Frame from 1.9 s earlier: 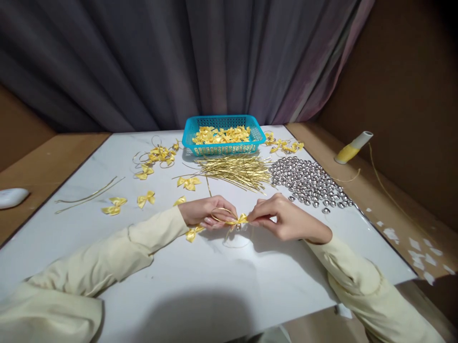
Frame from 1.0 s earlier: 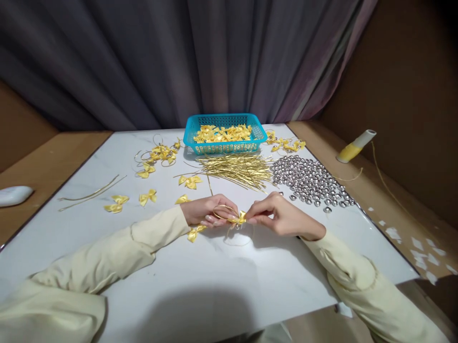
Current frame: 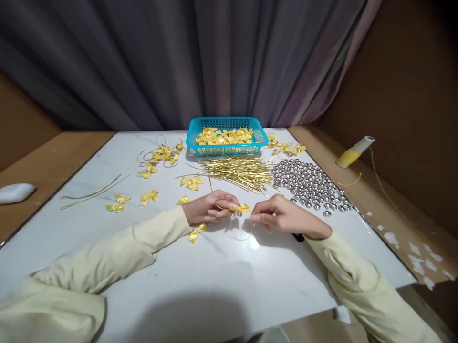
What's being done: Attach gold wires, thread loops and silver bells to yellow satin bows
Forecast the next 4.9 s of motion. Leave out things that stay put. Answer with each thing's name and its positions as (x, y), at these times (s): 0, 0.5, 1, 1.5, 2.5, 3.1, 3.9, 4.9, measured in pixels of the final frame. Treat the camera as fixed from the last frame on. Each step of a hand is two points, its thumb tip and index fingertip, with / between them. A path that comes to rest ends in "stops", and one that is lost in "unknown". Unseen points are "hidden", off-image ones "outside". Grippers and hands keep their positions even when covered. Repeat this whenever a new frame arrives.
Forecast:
yellow satin bow with gold loop and bell: (240, 209) (242, 213) (241, 205) (238, 198) (235, 212) (236, 223) (238, 202) (237, 219)
sewing needle with thread: (250, 218) (248, 216) (249, 215) (258, 205) hidden hidden hidden hidden
left hand: (238, 207)/(235, 212) (239, 211)/(236, 217) (238, 204)/(235, 208) (240, 196)/(228, 209) (232, 214)/(220, 222) (234, 219)/(226, 230) (239, 202)/(227, 213) (234, 214)/(225, 224)
right hand: (252, 219)/(262, 231) (248, 219)/(261, 233) (252, 222)/(251, 213) (257, 208)/(260, 210) (240, 219)/(247, 223) (242, 216)/(248, 226) (247, 205)/(245, 196) (244, 210)/(257, 222)

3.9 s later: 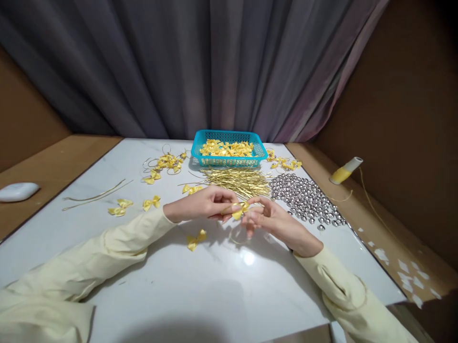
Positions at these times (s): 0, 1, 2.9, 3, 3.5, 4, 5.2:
yellow satin bow with gold loop and bell: (241, 211) (239, 227) (242, 237) (242, 238) (239, 237) (238, 234) (242, 221)
sewing needle with thread: hidden hidden (319, 163) (299, 183) hidden hidden hidden
left hand: (243, 211)/(231, 220) (237, 222)/(228, 231) (233, 236)/(230, 244) (236, 237)/(232, 246) (237, 237)/(230, 248) (239, 237)/(230, 243) (243, 232)/(239, 235)
right hand: (250, 214)/(247, 205) (246, 219)/(258, 231) (362, 179)/(341, 162) (327, 178)/(310, 166) (247, 232)/(242, 237) (246, 238)/(246, 245) (250, 225)/(250, 219)

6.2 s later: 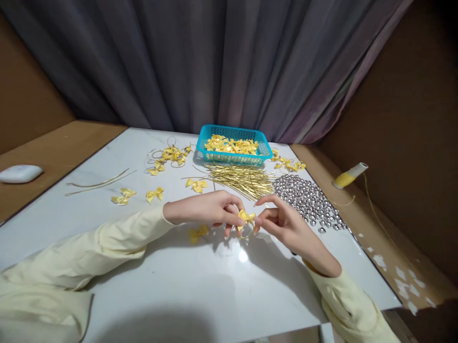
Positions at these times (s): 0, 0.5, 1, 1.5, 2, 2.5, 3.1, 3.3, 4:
left hand: (248, 226)/(243, 227) (251, 220)/(246, 223) (253, 204)/(253, 221) (249, 203)/(242, 202) (250, 207)/(251, 200) (249, 207)/(252, 211) (252, 215)/(255, 205) (250, 212)/(251, 206) (253, 207)/(250, 202)
right hand: (257, 218)/(256, 208) (255, 217)/(253, 214) (260, 216)/(252, 214) (262, 213)/(252, 211) (259, 214)/(251, 210) (258, 219)/(249, 216) (259, 216)/(249, 212) stops

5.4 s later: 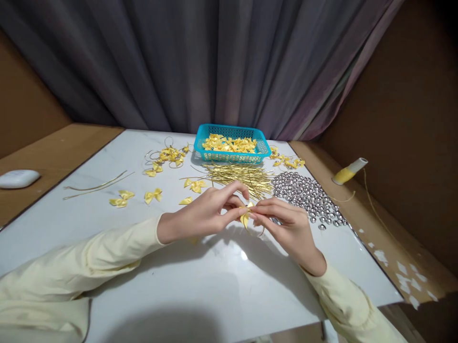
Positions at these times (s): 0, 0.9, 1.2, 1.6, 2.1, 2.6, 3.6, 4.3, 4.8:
yellow satin bow with gold loop and bell: (247, 214) (246, 213) (246, 214) (245, 215) (243, 216) (240, 225) stops
sewing needle with thread: (250, 211) (251, 212) (250, 212) (249, 211) (292, 179) (335, 168) (253, 224) (255, 224) (256, 213)
left hand: (248, 211)/(250, 204) (244, 213)/(254, 200) (247, 214)/(253, 202) (244, 213)/(253, 202) (241, 213)/(248, 210) (237, 222)/(243, 223) (238, 226)/(249, 233) (236, 223)/(243, 230) (240, 225)/(247, 225)
right hand: (254, 216)/(250, 216) (256, 215)/(250, 219) (255, 215)/(250, 220) (254, 216)/(249, 220) (301, 188)/(298, 182) (349, 178)/(349, 166) (258, 223)/(260, 235) (262, 223)/(266, 237) (256, 214)/(261, 226)

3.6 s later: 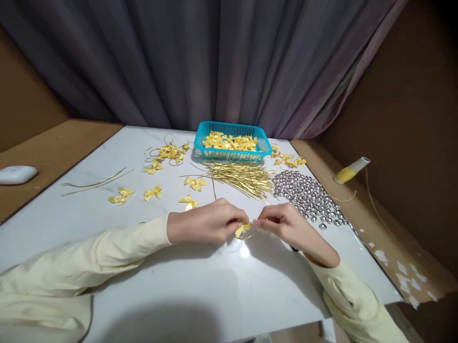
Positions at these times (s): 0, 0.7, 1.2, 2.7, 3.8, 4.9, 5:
sewing needle with thread: (254, 222) (256, 223) (257, 212) hidden hidden hidden hidden
left hand: (238, 224)/(250, 232) (237, 222)/(244, 228) (241, 224)/(248, 223) (248, 217)/(244, 219) (246, 232)/(237, 246) (244, 236)/(238, 248) (245, 236)/(238, 248)
right hand: (258, 222)/(261, 233) (262, 222)/(267, 235) (257, 212)/(261, 224) (250, 226)/(251, 227) (250, 229)/(251, 234) (252, 237)/(249, 240) (252, 237)/(249, 240)

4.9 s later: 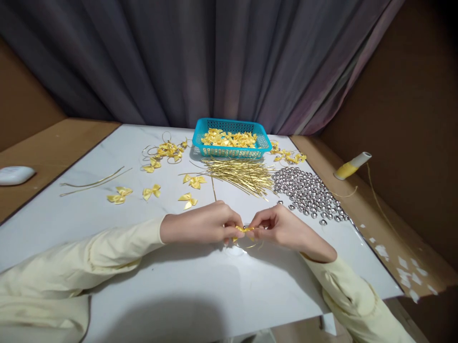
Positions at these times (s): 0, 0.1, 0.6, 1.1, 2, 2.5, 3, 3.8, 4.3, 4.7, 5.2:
yellow satin bow with gold loop and bell: (243, 232) (243, 232) (244, 233) (246, 230) (246, 226) (237, 224) (241, 218) (248, 202) (249, 200) (251, 198) (252, 197)
sewing needle with thread: hidden hidden hidden hidden hidden (310, 164) (287, 183) (252, 211) (253, 210) stops
left hand: (244, 234)/(237, 246) (244, 234)/(238, 246) (245, 233)/(242, 247) (248, 231)/(241, 242) (244, 228)/(242, 239) (233, 227)/(231, 236) (237, 221)/(235, 229) (246, 202)/(246, 216) (250, 201)/(247, 213) (252, 197)/(251, 213) (251, 197)/(252, 212)
right hand: (252, 234)/(249, 238) (252, 234)/(249, 238) (252, 234)/(250, 238) (253, 231)/(252, 235) (249, 224)/(249, 228) (326, 176)/(323, 161) (271, 216)/(263, 199) (258, 214)/(255, 216) (258, 212)/(256, 219) stops

